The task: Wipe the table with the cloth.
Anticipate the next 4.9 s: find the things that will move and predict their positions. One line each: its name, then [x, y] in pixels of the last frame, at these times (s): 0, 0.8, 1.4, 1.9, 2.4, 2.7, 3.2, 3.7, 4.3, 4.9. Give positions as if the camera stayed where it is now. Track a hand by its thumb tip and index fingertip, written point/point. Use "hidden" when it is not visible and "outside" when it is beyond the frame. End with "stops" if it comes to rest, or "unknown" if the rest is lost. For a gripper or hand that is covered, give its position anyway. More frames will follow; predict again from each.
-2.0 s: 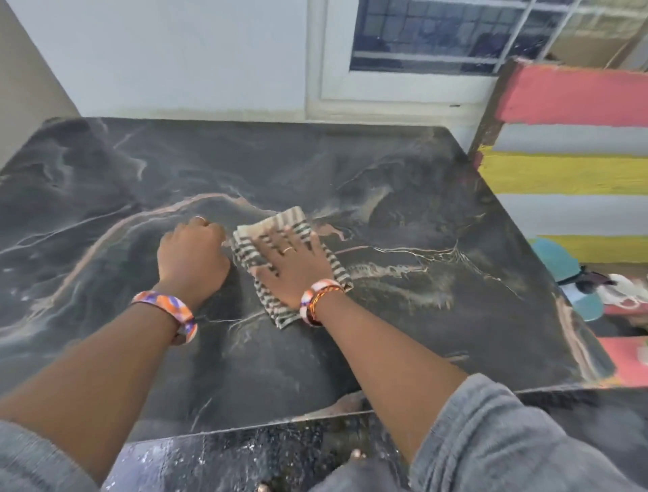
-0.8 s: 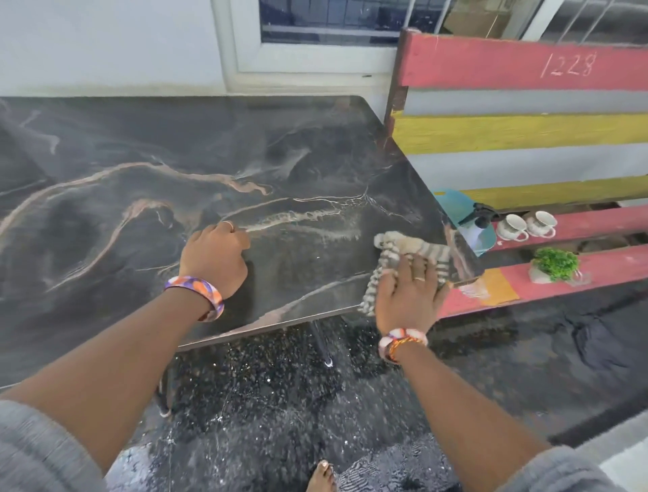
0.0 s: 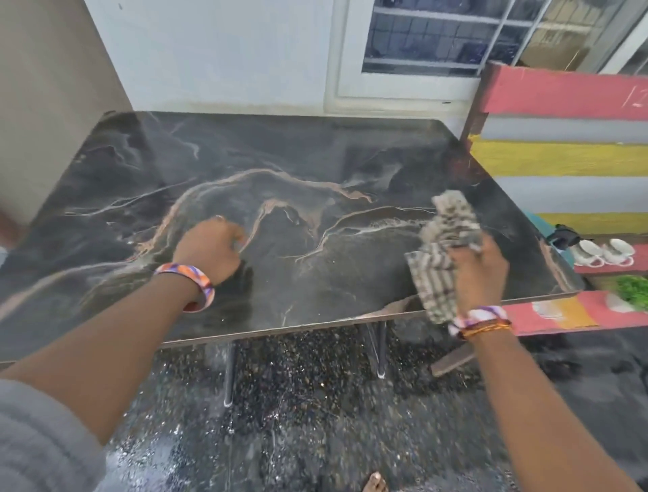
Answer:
striped checkered cloth: [443, 259] [151, 331] [345, 282] [391, 260] [288, 275] [381, 289] [174, 311] outside [250, 223] [1, 311]
left hand: [224, 248]/[241, 238] [138, 265]/[153, 263] [304, 254]/[307, 237] [231, 250]/[234, 235] [188, 275]/[195, 262] [216, 258]/[227, 246] outside outside [11, 216]/[19, 230] outside
right hand: [454, 246]/[457, 227] [146, 320]/[142, 308] [354, 273]/[358, 245] [368, 246]/[378, 224] [269, 276]/[258, 250] [362, 297]/[362, 262] [123, 344]/[165, 306] outside [226, 218]/[252, 201] outside

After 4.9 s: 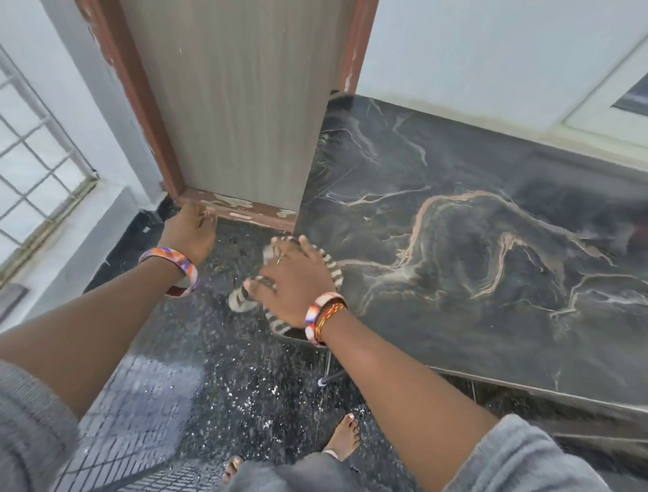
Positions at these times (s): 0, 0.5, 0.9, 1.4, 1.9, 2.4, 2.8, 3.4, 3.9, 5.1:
striped checkered cloth: [289, 284] [321, 334] [509, 379] [534, 354] [381, 317] [483, 303] [528, 274] [547, 175] [379, 119] [293, 241]
left hand: [211, 210]/[207, 218] [267, 235]/[266, 223] [359, 262]/[356, 239] [387, 268]/[390, 242] [405, 301]/[394, 272] [483, 241]/[484, 231] [497, 203]/[498, 190] [459, 137]/[461, 127] [340, 91]/[346, 88] [267, 161]/[284, 161]
right hand: [248, 279]/[256, 273] [331, 360]/[286, 344] [545, 464]/[492, 383] [536, 347]/[544, 335] [406, 282]/[376, 281] [522, 302]/[538, 279] [508, 254]/[536, 246] [522, 163]/[546, 161] [363, 111]/[368, 96] [267, 236]/[277, 244]

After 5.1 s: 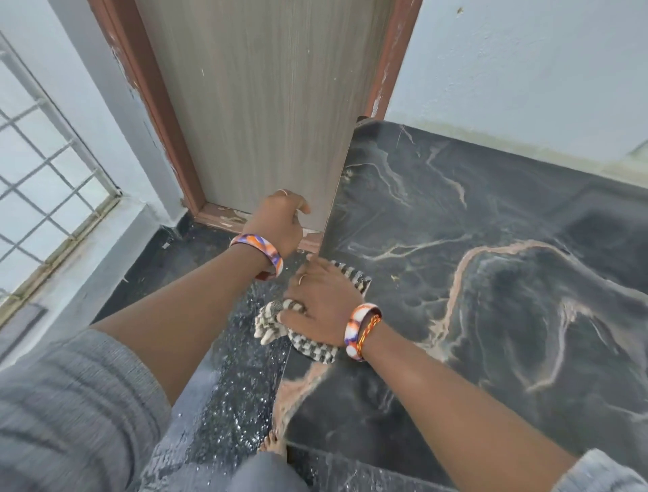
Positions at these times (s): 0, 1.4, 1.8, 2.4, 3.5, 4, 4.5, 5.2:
striped checkered cloth: [309, 309] outside [376, 359] [611, 430] outside outside outside outside
left hand: [283, 211]/[303, 209] [373, 320]/[390, 299] [330, 257]/[341, 245] [464, 265]/[474, 261] outside outside outside outside
right hand: [278, 308]/[290, 307] outside [344, 361]/[361, 313] [586, 397]/[616, 384] outside outside outside outside

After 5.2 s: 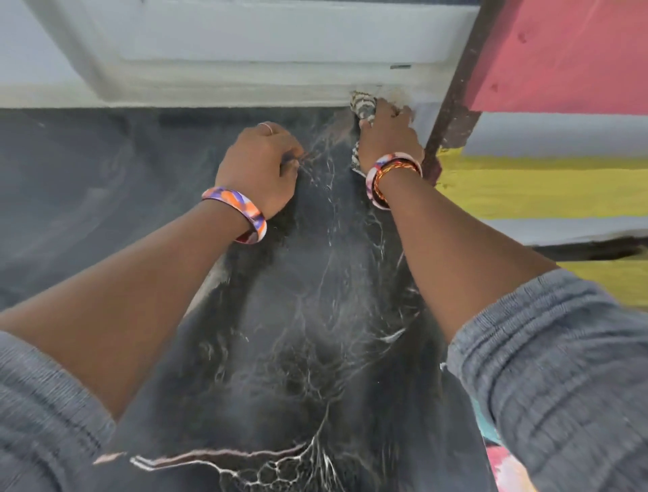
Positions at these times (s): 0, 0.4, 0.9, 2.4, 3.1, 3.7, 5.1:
striped checkered cloth: [364, 127] [306, 141] outside outside outside outside outside
left hand: [285, 159]/[294, 150] [186, 168]/[198, 155] outside outside outside unknown
right hand: [372, 118]/[383, 102] [271, 140]/[276, 109] outside outside outside outside outside

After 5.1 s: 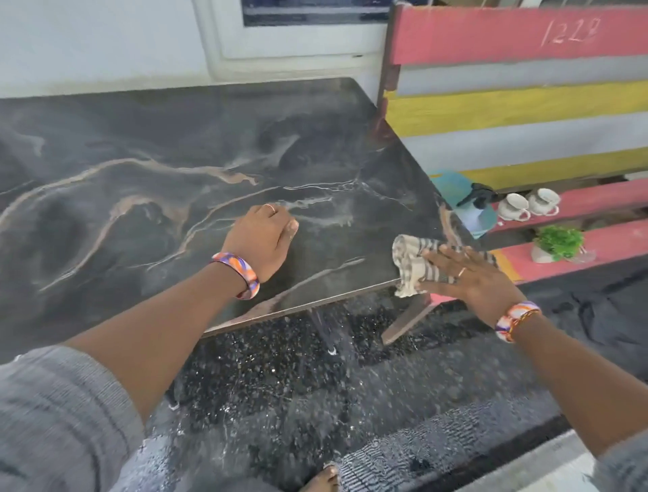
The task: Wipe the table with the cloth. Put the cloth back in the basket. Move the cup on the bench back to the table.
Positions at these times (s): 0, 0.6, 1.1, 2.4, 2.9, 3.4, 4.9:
striped checkered cloth: [430, 264] [528, 217] [484, 161] [448, 196] [439, 206] stops
white ceramic cup: [513, 207] [513, 207] [513, 207] [513, 207] [513, 207] [513, 207] [527, 154]
white ceramic cup: [544, 202] [544, 202] [544, 202] [544, 202] [544, 202] [544, 202] [528, 160]
left hand: [294, 218]/[284, 225] [451, 181]/[444, 179] [490, 143]/[476, 146] [441, 193]/[429, 184] [429, 204]/[425, 202] [428, 206]/[420, 201] [527, 157]/[522, 148]
right hand: [497, 300]/[426, 284] [533, 204]/[525, 206] [492, 156]/[495, 163] [458, 186]/[447, 179] [454, 201]/[439, 199] [451, 201]/[442, 203] [527, 162]/[527, 146]

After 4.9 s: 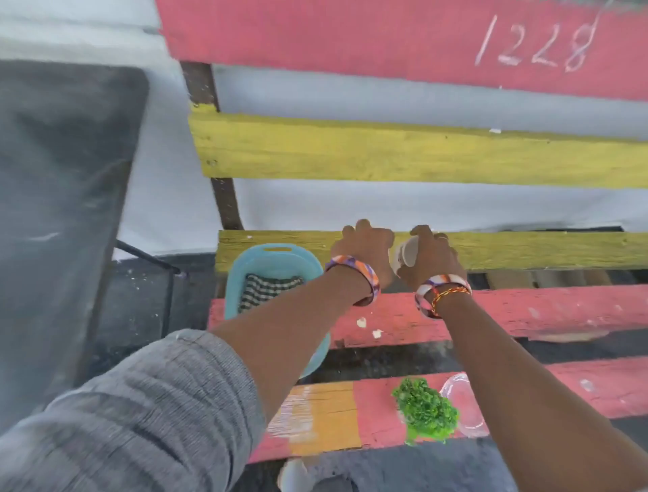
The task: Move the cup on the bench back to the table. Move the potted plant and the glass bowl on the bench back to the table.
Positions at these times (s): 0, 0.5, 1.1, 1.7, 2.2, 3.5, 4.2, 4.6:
white ceramic cup: [385, 258] outside hidden hidden outside outside stops
white ceramic cup: [409, 254] outside outside outside outside hidden outside outside
left hand: [383, 264]/[388, 241] outside unknown
right hand: [400, 261]/[412, 231] outside outside outside outside outside outside outside

